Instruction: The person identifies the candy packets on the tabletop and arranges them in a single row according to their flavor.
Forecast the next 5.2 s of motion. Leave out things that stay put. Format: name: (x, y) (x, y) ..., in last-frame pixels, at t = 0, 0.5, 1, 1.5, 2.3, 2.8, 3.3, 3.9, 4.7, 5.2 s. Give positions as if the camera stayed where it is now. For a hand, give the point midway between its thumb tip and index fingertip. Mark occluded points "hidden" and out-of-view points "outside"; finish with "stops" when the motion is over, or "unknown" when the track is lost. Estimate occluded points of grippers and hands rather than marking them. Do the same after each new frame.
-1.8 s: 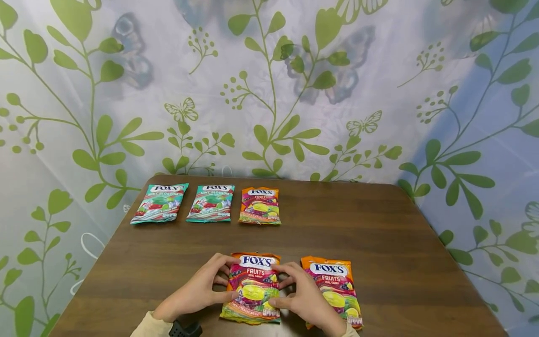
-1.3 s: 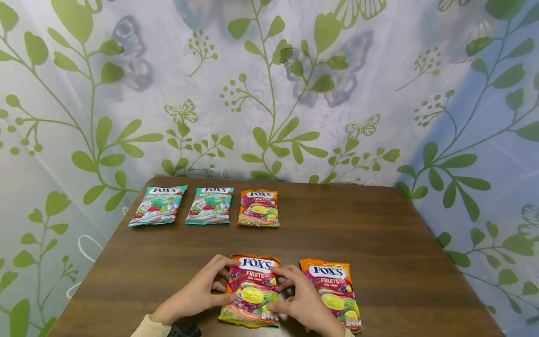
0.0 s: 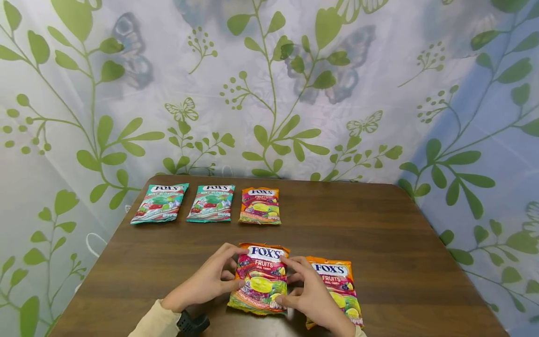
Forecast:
orange Fox's Fruits candy packet: (260, 278) (275, 262) (289, 247) (299, 234) (308, 216) (312, 208) stops
left hand: (251, 268) (265, 253) (280, 238) (291, 226) (299, 209) (305, 201) (306, 202) stops
right hand: (279, 278) (294, 261) (309, 247) (319, 234) (325, 215) (329, 208) stops

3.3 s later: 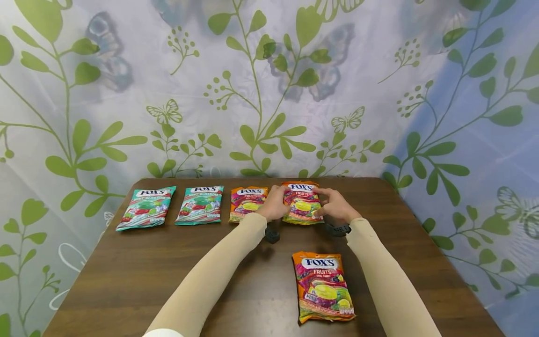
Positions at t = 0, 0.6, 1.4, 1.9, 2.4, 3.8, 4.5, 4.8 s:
left hand: (294, 199) (294, 201) (294, 202) (294, 203) (295, 204) (300, 265) (303, 274) (305, 277)
right hand: (317, 202) (319, 203) (319, 204) (319, 203) (324, 202) (338, 255) (341, 272) (342, 275)

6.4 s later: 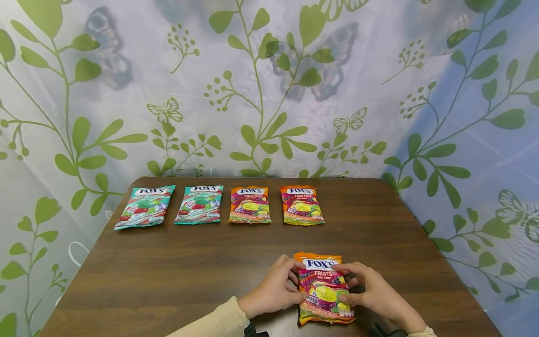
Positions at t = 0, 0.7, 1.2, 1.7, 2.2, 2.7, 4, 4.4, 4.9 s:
orange Fox's Fruits candy packet: (323, 287) (324, 287) (328, 282) (334, 269) (338, 252) (342, 238) (348, 209) stops
left hand: (311, 285) (313, 284) (316, 279) (323, 265) (327, 248) (332, 235) (340, 207) stops
right hand: (341, 284) (341, 285) (344, 280) (350, 265) (355, 248) (359, 234) (364, 206) stops

